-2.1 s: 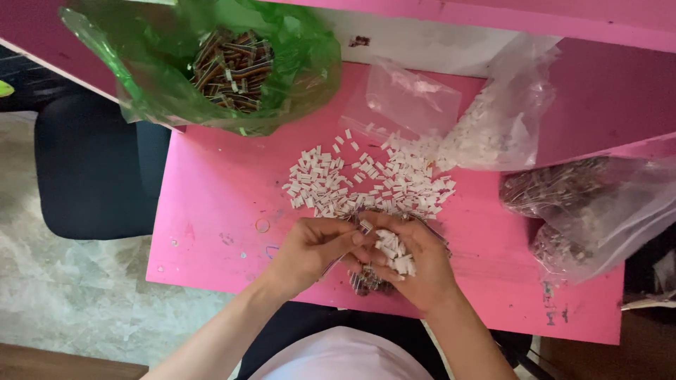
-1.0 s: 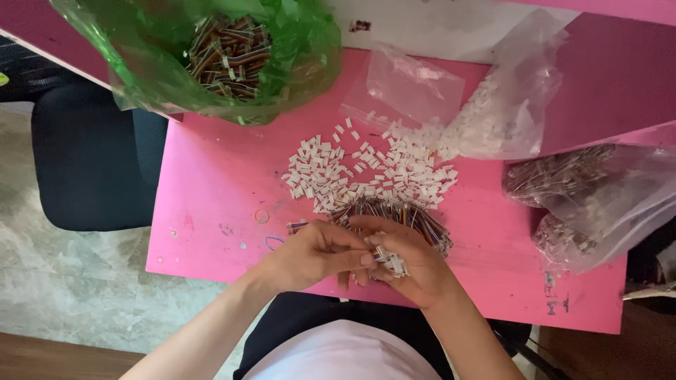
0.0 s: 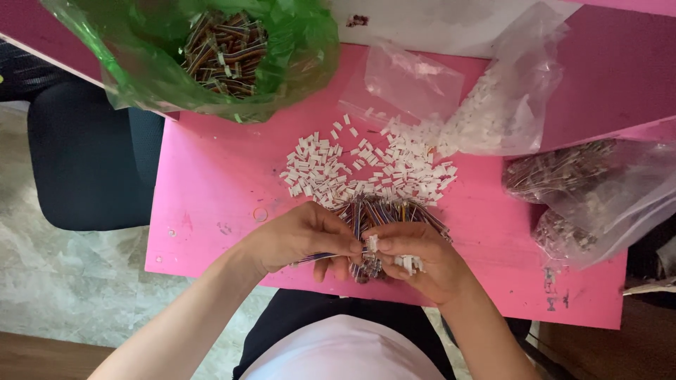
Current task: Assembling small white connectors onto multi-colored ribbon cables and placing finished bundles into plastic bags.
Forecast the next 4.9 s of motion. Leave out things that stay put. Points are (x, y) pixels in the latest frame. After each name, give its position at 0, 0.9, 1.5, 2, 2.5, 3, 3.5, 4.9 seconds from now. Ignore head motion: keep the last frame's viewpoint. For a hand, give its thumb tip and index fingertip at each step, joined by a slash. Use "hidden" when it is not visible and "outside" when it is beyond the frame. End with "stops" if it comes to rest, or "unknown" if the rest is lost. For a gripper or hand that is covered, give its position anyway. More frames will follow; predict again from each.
multi-colored ribbon cable: (325, 255) (342, 244) (354, 235) (350, 237) (341, 238) (273, 188) (259, 190) (259, 190)
multi-colored ribbon cable: hidden hidden hidden hidden hidden (311, 222) (313, 243) (359, 236)
handful of small white connectors: (409, 263) (412, 263) (403, 241) (400, 244) (388, 249) (430, 234) (370, 281) (399, 252)
small white connector: (373, 244) (371, 243) (372, 234) (369, 236) (358, 242) (319, 212) (281, 182) (281, 182)
left hand: (353, 247)/(356, 258) (358, 248)/(353, 257) (363, 246)/(356, 258) (349, 243)/(349, 251) (341, 249)/(338, 252) (291, 199)/(285, 181) (317, 232)/(316, 236) (363, 239)/(374, 245)
right hand: (388, 243)/(371, 236) (383, 244)/(372, 237) (372, 244)/(369, 236) (372, 245)/(368, 236) (360, 251)/(357, 241) (420, 201)/(406, 211) (345, 253)/(340, 262) (391, 222)/(366, 214)

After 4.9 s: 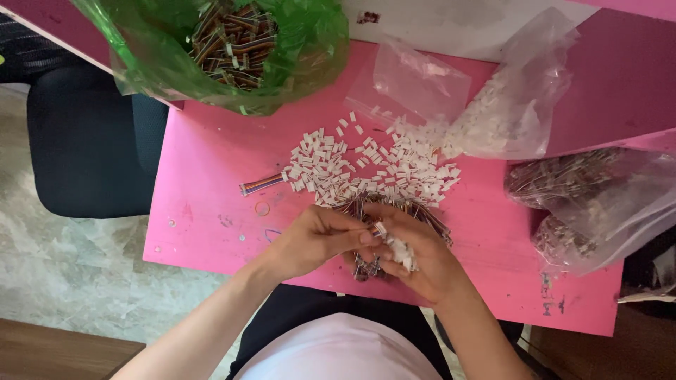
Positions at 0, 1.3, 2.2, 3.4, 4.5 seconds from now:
multi-colored ribbon cable: (361, 234) (361, 266) (330, 258) (339, 256) (353, 249)
handful of small white connectors: (399, 251) (405, 266) (418, 269) (414, 268) (413, 265)
left hand: (364, 237)/(375, 243) (363, 267)/(368, 275) (356, 255)/(358, 265) (359, 254)/(359, 263) (356, 240)/(363, 250)
right hand: (393, 221)/(368, 212) (389, 242)/(373, 240) (389, 250)/(375, 240) (386, 247)/(374, 238) (386, 242)/(378, 234)

